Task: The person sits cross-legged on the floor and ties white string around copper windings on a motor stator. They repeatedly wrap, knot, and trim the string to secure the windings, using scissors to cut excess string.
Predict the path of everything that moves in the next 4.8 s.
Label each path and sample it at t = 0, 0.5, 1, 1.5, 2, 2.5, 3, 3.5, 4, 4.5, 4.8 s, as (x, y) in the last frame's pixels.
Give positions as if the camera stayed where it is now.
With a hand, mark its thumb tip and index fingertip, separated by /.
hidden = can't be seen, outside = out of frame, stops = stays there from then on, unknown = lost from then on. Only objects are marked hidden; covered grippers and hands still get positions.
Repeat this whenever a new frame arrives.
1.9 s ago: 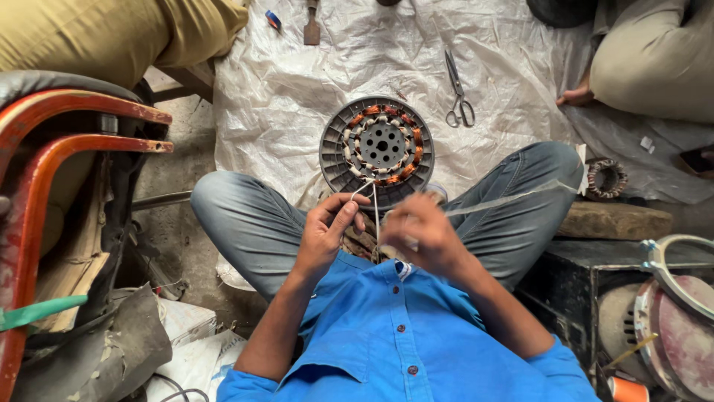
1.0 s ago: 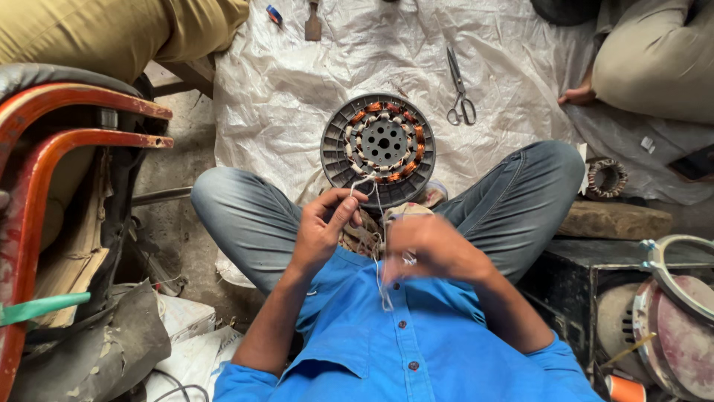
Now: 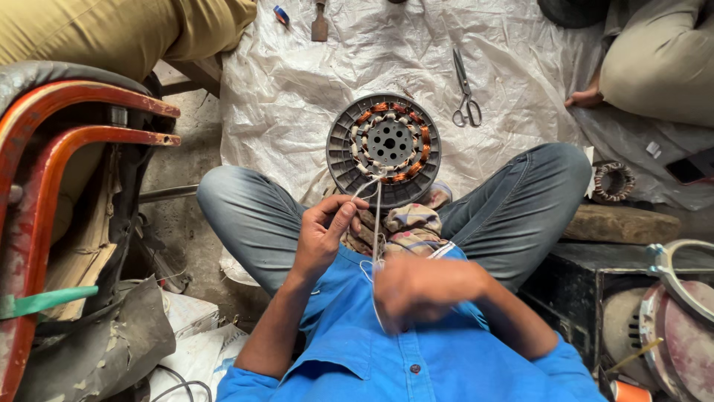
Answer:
white string: (376, 240) (381, 260) (381, 261) (376, 262) (383, 267) (382, 265) (374, 262) (375, 264) (370, 275) (377, 267) (377, 268)
left hand: (352, 207)/(365, 206) (359, 226)/(370, 224) (359, 222)/(372, 218) (379, 201)/(380, 190) (377, 181)/(379, 170) (380, 177)/(381, 167) (370, 182)/(370, 170) (374, 183)/(380, 164) (373, 183)/(378, 168) (369, 187)/(382, 172) (368, 187)/(380, 175)
right hand: (401, 323)/(398, 314) (374, 218)/(377, 210) (381, 208)/(392, 192) (395, 331)/(393, 321) (386, 198)/(393, 183) (381, 210)/(384, 199) (372, 266)/(372, 258) (371, 260)/(374, 250) (361, 263)/(365, 262) (383, 245)/(379, 249) (390, 241)/(385, 246)

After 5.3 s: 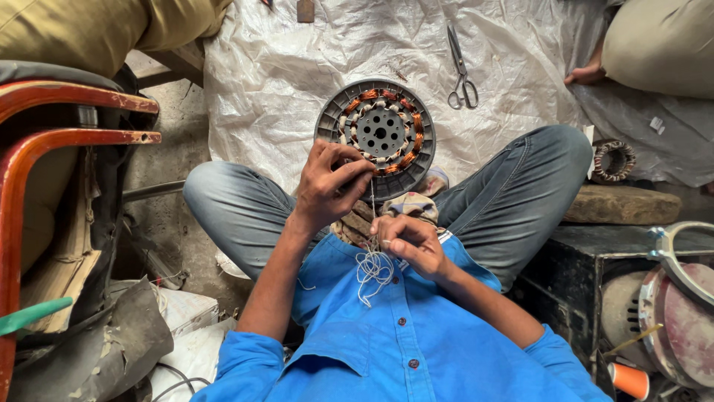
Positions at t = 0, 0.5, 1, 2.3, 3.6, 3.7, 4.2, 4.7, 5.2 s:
white string: (373, 264) (374, 262) (372, 266) (374, 260) (316, 187) (320, 184) (327, 202) (297, 187) (317, 189)
left hand: (368, 175)/(370, 164) (366, 177)/(369, 164) (361, 176)/(367, 165) (368, 260)/(362, 224) (165, 189)/(175, 177) (202, 190)/(169, 175) (292, 212)/(298, 211) (382, 232)/(380, 206) (336, 196)/(317, 159)
right hand: (395, 244)/(393, 248) (411, 251)/(406, 253) (408, 259)/(405, 260) (426, 245)/(425, 240) (453, 185)/(457, 177) (448, 188)/(454, 179) (414, 205)/(415, 195) (387, 224)/(391, 213) (406, 213)/(408, 203)

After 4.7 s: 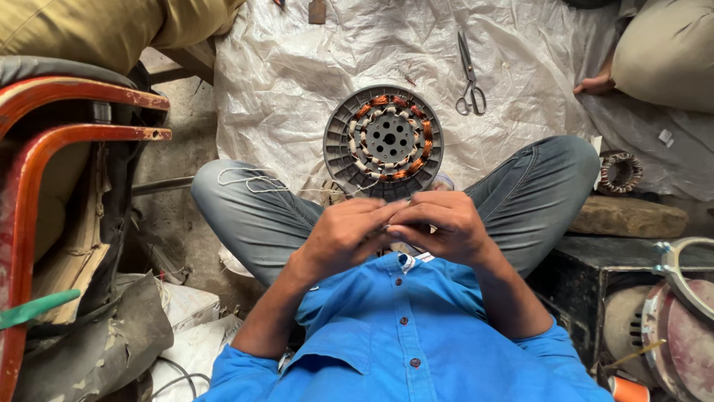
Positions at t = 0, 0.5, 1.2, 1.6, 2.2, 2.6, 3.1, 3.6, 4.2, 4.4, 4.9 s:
white string: (307, 190) (327, 192) (392, 267) (361, 241) (336, 195) (335, 194) (307, 191) (308, 193) (329, 191) (340, 187) (361, 201)
left hand: (390, 237)/(390, 211) (346, 200)/(328, 163) (347, 307)/(358, 299) (359, 207)/(358, 179) (403, 229)/(403, 212) (382, 202)/(381, 197) (377, 193)/(368, 178) (368, 186)/(369, 174) (387, 209)/(387, 200) (390, 219)/(390, 209) (361, 236)/(387, 223)
right hand: (396, 229)/(400, 218) (414, 219)/(417, 209) (462, 175)/(464, 166) (414, 215)/(418, 208) (417, 217)/(419, 211) (406, 208)/(413, 201) (403, 173)/(407, 169) (398, 167)/(400, 160) (397, 195)/(401, 185) (405, 208)/(407, 198) (401, 231)/(401, 222)

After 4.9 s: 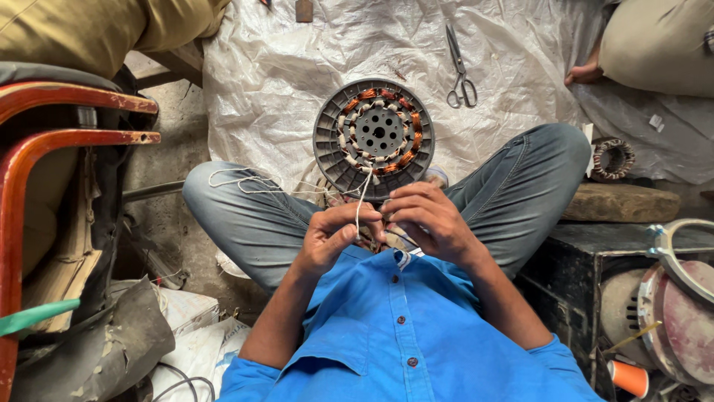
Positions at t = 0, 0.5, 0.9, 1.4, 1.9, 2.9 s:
left hand: (352, 231)/(379, 217) (339, 203)/(352, 200) (336, 205)/(350, 203) (340, 206)/(356, 207) (372, 198)/(374, 194) (362, 198)/(370, 195)
right hand: (393, 224)/(393, 215) (376, 206)/(366, 188) (389, 207)/(377, 192) (405, 202)/(391, 191) (400, 232)/(405, 207) (367, 223)/(373, 217)

